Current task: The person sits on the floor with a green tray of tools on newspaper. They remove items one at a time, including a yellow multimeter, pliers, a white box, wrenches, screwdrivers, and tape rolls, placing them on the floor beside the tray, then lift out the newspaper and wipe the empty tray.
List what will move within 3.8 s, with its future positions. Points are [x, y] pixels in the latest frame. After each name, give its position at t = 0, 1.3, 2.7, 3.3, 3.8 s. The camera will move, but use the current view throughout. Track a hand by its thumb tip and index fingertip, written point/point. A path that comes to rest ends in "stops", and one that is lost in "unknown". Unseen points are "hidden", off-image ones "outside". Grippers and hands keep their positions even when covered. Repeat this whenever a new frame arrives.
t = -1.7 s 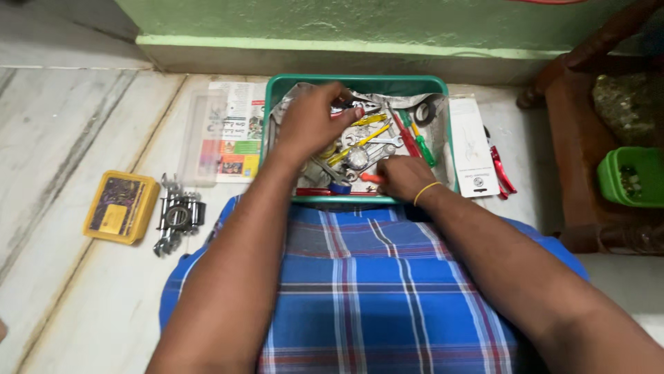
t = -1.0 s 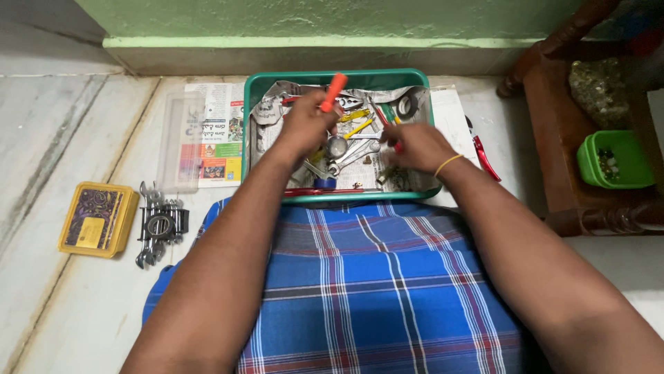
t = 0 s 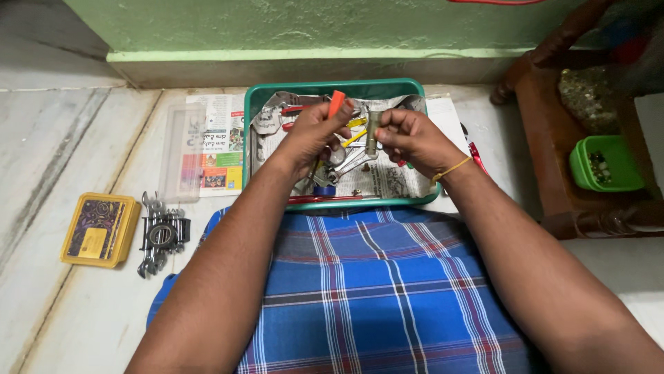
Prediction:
orange-handled screwdriver: [335, 106] [306, 110] [355, 109] [333, 104] [340, 114]
metal cylindrical socket: [371, 133] [319, 137] [354, 126] [336, 120] [343, 130]
small brass fittings: [357, 192] hidden [393, 120] [398, 134] [391, 128]
left hand: [347, 103]/[345, 122] [341, 111]/[330, 114] [380, 135]/[379, 120] [368, 125]/[368, 115] [372, 139]/[370, 130]
right hand: [376, 134]/[378, 134] [361, 188]/[364, 172] [399, 125]/[393, 114] [451, 90]/[390, 113] [442, 87]/[382, 101]

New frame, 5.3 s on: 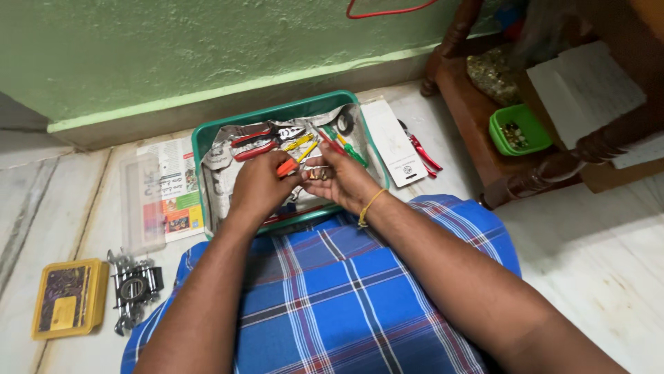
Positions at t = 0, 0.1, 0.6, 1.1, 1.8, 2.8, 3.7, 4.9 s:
orange-handled screwdriver: [286, 167] [280, 167] [251, 168] [247, 173] [264, 190] [111, 178] [74, 194] [54, 215]
small brass fittings: [320, 173] [318, 174] [314, 171] [317, 174] hidden hidden [92, 215] [92, 215]
left hand: [306, 172]/[292, 167] [303, 168]/[291, 168] [283, 149]/[278, 175] [279, 158]/[279, 173] [299, 183]/[291, 158] [136, 189]/[128, 188] [79, 203]/[76, 202] [245, 173]/[234, 156]
right hand: [324, 146]/[307, 162] [326, 143]/[305, 161] [326, 141]/[303, 156] [310, 172]/[302, 171] [337, 133]/[286, 159] [303, 162]/[293, 171] [303, 173]/[300, 178] [295, 210]/[302, 211]

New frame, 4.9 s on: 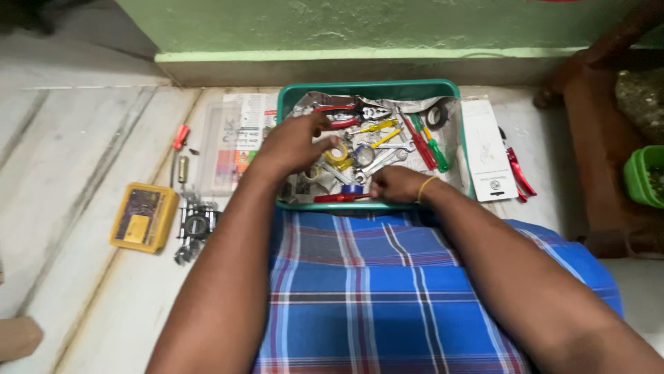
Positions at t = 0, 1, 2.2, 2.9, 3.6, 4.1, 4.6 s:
long red screwdriver: [345, 197] [313, 83] [409, 290] [346, 133] [353, 146] [339, 132] [342, 129]
steel wrenches: [382, 162] [371, 171] [407, 135] [407, 151] [367, 172] [360, 178] [355, 177]
long yellow screwdriver: [381, 141] [381, 141] [381, 141] [391, 138] [383, 117] stops
left hand: [339, 145]/[330, 126] [324, 96]/[325, 108] [391, 294]/[379, 284] [367, 130]/[359, 157] [365, 138]/[369, 147] [361, 130]/[362, 135] [363, 133]/[363, 136]
right hand: [371, 192]/[377, 196] [391, 169]/[385, 161] [397, 155]/[411, 146] [401, 159]/[405, 169] [373, 176]/[363, 167] [374, 177]/[372, 174] [365, 173]/[365, 171]

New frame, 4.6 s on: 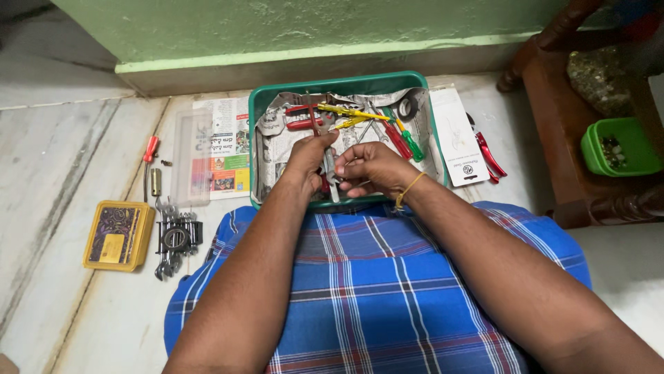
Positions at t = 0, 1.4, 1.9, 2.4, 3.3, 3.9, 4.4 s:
long red screwdriver: [314, 127] [263, 111] [269, 110] [271, 111] [294, 116] [308, 96] [287, 106]
steel wrenches: [331, 173] [295, 157] [299, 159] [300, 167] [310, 182] [313, 182] [319, 182]
long yellow screwdriver: [353, 112] [347, 116] [337, 102] [287, 139] [303, 144] [310, 146] [297, 148]
dark red screwdriver: [396, 139] [396, 139] [396, 139] [396, 139] [342, 141] [298, 136] [285, 135]
left hand: [335, 130]/[336, 133] [293, 112]/[290, 116] [300, 110]/[297, 119] [299, 121]/[297, 124] [318, 117]/[319, 124] [327, 124]/[330, 128] [317, 124]/[315, 125]
right hand: [340, 169]/[340, 167] [371, 140]/[377, 119] [348, 138]/[358, 141] [366, 145]/[384, 135] [349, 131]/[343, 125] [362, 133]/[377, 128] [378, 157]/[388, 157]

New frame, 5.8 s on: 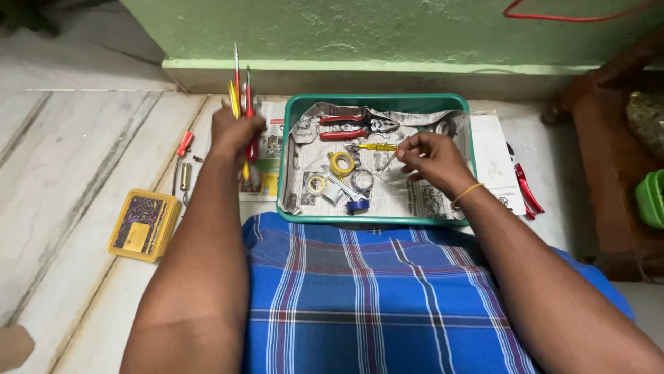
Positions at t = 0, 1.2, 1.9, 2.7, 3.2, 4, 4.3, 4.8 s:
long red screwdriver: [238, 93] [266, 124] [260, 127] [257, 129] [262, 131] [240, 122] [273, 92] [389, 178]
steel wrenches: [254, 175] hidden hidden hidden hidden [268, 126] [291, 99] hidden
long yellow screwdriver: [238, 119] [271, 137] [266, 137] [268, 138] [268, 137] [242, 140] [278, 118] [377, 141]
dark red screwdriver: [251, 125] [276, 139] [275, 140] [276, 143] [274, 142] [256, 152] [292, 136] [390, 185]
green-handled screwdriver: [440, 151] [440, 151] [435, 141] [534, 153] [518, 141] [458, 163] [450, 158] [416, 168]
left hand: [265, 122]/[261, 119] [272, 155]/[257, 149] [278, 155]/[257, 153] [271, 166]/[257, 156] [274, 162]/[263, 159] [259, 131]/[258, 130] [295, 116]/[295, 105] [408, 140]/[402, 144]
right hand: [399, 154]/[400, 155] [444, 152]/[462, 147] [422, 157]/[436, 155] [515, 143]/[514, 145] [505, 134]/[501, 129] [445, 154]/[439, 151] [436, 148]/[432, 138] [402, 173]/[405, 157]

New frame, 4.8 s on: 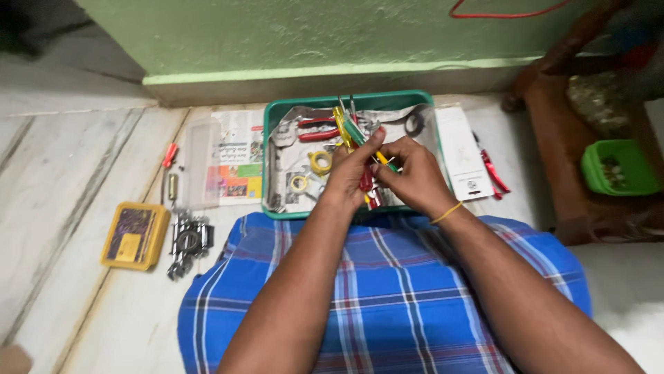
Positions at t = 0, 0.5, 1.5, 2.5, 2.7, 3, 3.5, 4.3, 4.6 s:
long red screwdriver: [361, 171] [269, 217] [118, 292] [130, 328] stops
long yellow screwdriver: [348, 137] [136, 113] [124, 290] [136, 314] stops
dark red screwdriver: [365, 179] [214, 171] [140, 292] [146, 307] stops
green-handled screwdriver: [382, 159] [242, 153] [179, 318] [157, 304] stops
red-handled pliers: [326, 128] [326, 128] [326, 128] [326, 128] [333, 124] [334, 122] [89, 177] [112, 362] [112, 360]
left hand: [379, 134]/[375, 138] [219, 107]/[218, 110] [174, 287]/[130, 309] [305, 131]/[311, 122] [312, 148]/[314, 139] [317, 137]/[313, 132] [96, 226]/[100, 225] [124, 345]/[101, 367] [226, 183]/[209, 160]
right hand: [376, 166]/[378, 151] [416, 125]/[412, 126] [387, 140]/[387, 140] [404, 134]/[406, 138] [400, 129]/[403, 136] [398, 131]/[400, 137] [397, 129]/[398, 133] [385, 146]/[389, 146] [348, 209]/[340, 183]

